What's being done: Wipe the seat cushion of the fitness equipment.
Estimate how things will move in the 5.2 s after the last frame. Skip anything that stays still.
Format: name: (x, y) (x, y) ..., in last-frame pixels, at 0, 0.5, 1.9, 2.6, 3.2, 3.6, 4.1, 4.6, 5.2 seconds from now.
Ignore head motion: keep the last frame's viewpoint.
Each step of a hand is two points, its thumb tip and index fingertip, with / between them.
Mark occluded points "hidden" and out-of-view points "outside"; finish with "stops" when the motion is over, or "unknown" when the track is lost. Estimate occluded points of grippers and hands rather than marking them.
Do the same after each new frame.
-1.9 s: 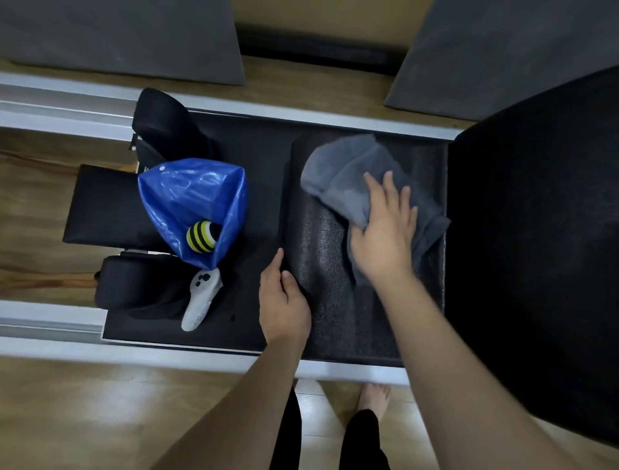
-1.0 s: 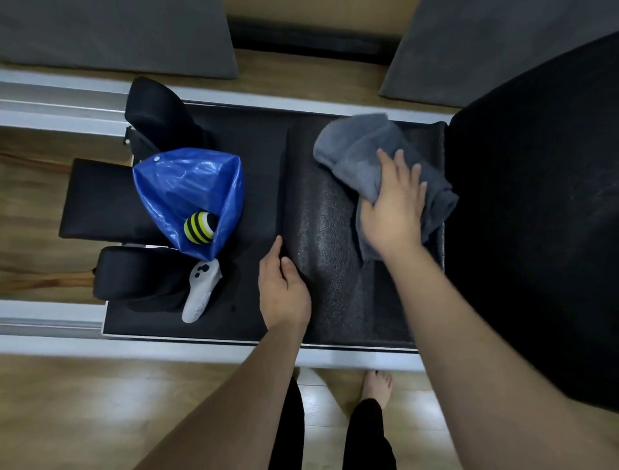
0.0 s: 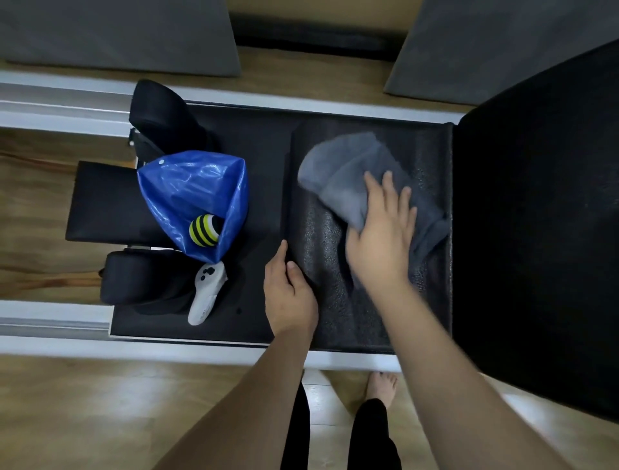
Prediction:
grey cleaning cloth: (371, 199) (386, 233) (354, 287) (383, 171) (396, 223) (337, 193) (380, 207) (338, 283) (311, 236)
left hand: (288, 262)/(283, 240) (288, 263)/(284, 241) (302, 263)/(291, 242) (287, 264)/(282, 241) (288, 264)/(283, 241) (286, 267)/(283, 243) (283, 272)/(282, 243) (263, 273)/(280, 263) (221, 261)/(268, 255)
right hand: (357, 225)/(370, 175) (369, 254)/(386, 210) (350, 326)/(350, 266) (371, 191)/(383, 147) (383, 242)/(399, 200) (336, 224)/(327, 175) (369, 226)/(381, 186) (340, 322)/(326, 273) (298, 257)/(285, 225)

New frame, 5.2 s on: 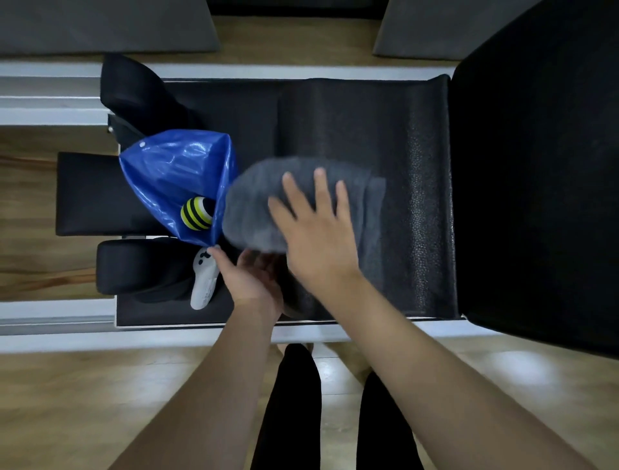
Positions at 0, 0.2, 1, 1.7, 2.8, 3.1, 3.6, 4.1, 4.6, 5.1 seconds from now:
grey cleaning cloth: (305, 208) (327, 272) (364, 265) (580, 123) outside outside outside outside outside outside
left hand: (216, 242)/(264, 232) (227, 234)/(266, 232) (274, 222)/(269, 210) (428, 236)/(409, 198) (604, 159)/(564, 134) outside/(597, 124) outside/(617, 115) outside/(608, 112) (478, 194)/(472, 191) (524, 155)/(497, 128)
right hand: (293, 230)/(278, 199) (337, 308)/(314, 268) (379, 301)/(355, 259) (553, 130)/(545, 117) outside outside outside outside outside (556, 138)/(534, 87)

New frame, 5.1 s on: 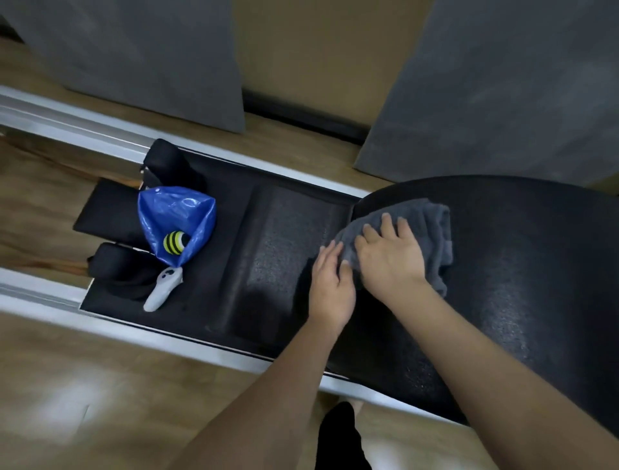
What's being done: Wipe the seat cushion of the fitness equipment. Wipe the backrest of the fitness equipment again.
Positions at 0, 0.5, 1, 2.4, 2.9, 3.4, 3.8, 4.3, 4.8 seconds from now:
grey cleaning cloth: (399, 242) (382, 280) (397, 289) outside outside (549, 281) (583, 294) outside outside
left hand: (345, 260)/(343, 243) (354, 297)/(349, 282) (364, 310)/(361, 302) outside (576, 334)/(592, 343) (536, 328)/(549, 344) (552, 297)/(564, 340) (521, 316)/(507, 301) (386, 348)/(369, 337)
right hand: (358, 256)/(359, 228) (373, 315)/(369, 297) (381, 320)/(375, 297) outside outside (532, 315)/(537, 273) (582, 329)/(588, 286) outside outside

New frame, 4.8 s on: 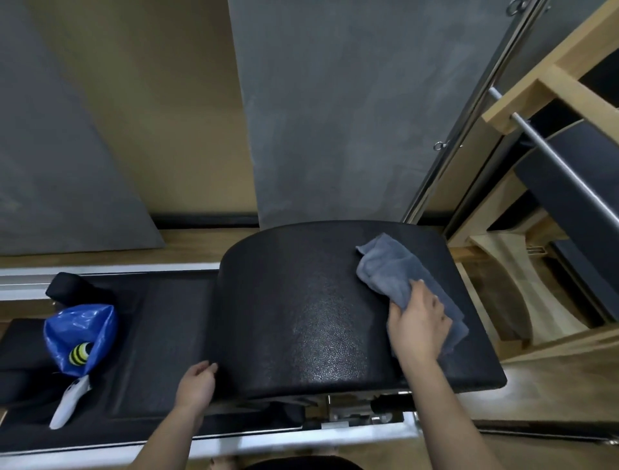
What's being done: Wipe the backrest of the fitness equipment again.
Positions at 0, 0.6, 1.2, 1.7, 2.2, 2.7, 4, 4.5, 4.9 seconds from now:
grey cleaning cloth: (408, 289) (268, 323) (430, 307) (453, 302) (351, 292) (325, 328) (366, 245) (290, 285) (398, 279)
left hand: (215, 369)/(211, 367) (226, 347)/(224, 339) (248, 317)/(235, 303) (272, 299)/(255, 284) (262, 295)/(256, 284) (252, 300)/(254, 285) (262, 297)/(254, 287) (257, 306)/(254, 299) (259, 301)/(253, 289)
right hand: (395, 303)/(411, 288) (265, 356)/(262, 324) (433, 320)/(446, 312) (450, 307)/(468, 309) (337, 315)/(351, 290) (331, 363)/(332, 327) (363, 257)/(366, 233) (294, 307)/(288, 287) (406, 296)/(408, 273)

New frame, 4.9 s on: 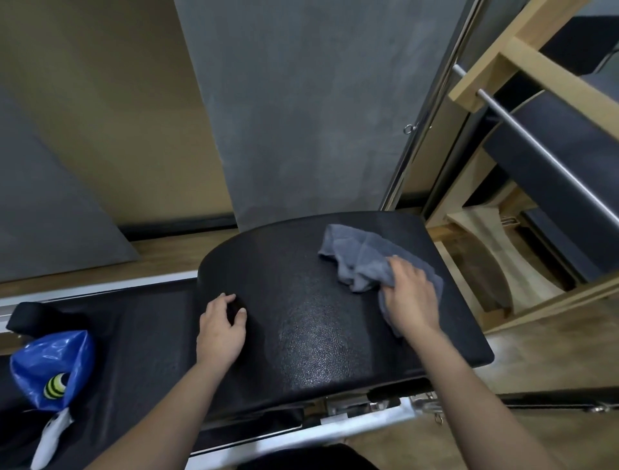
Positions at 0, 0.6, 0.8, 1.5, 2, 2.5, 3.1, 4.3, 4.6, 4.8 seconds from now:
grey cleaning cloth: (380, 269) (405, 232) (371, 229) (254, 254) (208, 276) (187, 289) (149, 315) (172, 377) (185, 345) (199, 329)
left hand: (241, 310)/(233, 297) (239, 309)/(232, 295) (240, 307)/(231, 294) (191, 331)/(187, 321) (164, 340)/(158, 328) (152, 324)/(147, 314) (100, 328)/(99, 321) (128, 385)/(161, 380) (146, 352)/(177, 347) (158, 326)/(198, 323)
right hand: (390, 286)/(390, 262) (403, 235)/(404, 231) (368, 234)/(368, 222) (252, 273)/(245, 251) (197, 298)/(190, 278) (172, 302)/(173, 294) (142, 332)/(138, 313) (155, 394)/(159, 385) (170, 362)/(169, 353) (189, 343)/(183, 338)

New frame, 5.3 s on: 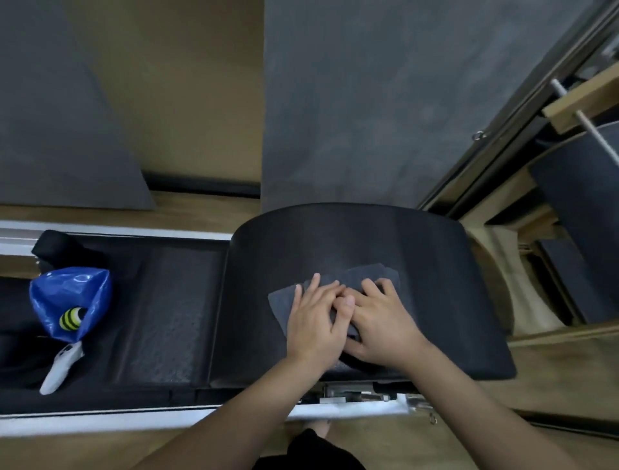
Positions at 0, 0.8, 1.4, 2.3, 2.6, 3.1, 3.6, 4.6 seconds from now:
grey cleaning cloth: (337, 302) (491, 301) (475, 266) (379, 263) (355, 290) (308, 398) outside (282, 362)
left hand: (348, 297)/(345, 286) (492, 315)/(499, 295) (464, 275)/(477, 252) (338, 279)/(346, 241) (313, 310)/(320, 272) (257, 428)/(275, 377) outside (267, 370)/(260, 372)
right hand: (336, 335)/(333, 307) (493, 324)/(506, 321) (473, 279)/(482, 274) (355, 270)/(354, 253) (335, 310)/(333, 289) (286, 425)/(286, 399) outside (267, 394)/(280, 365)

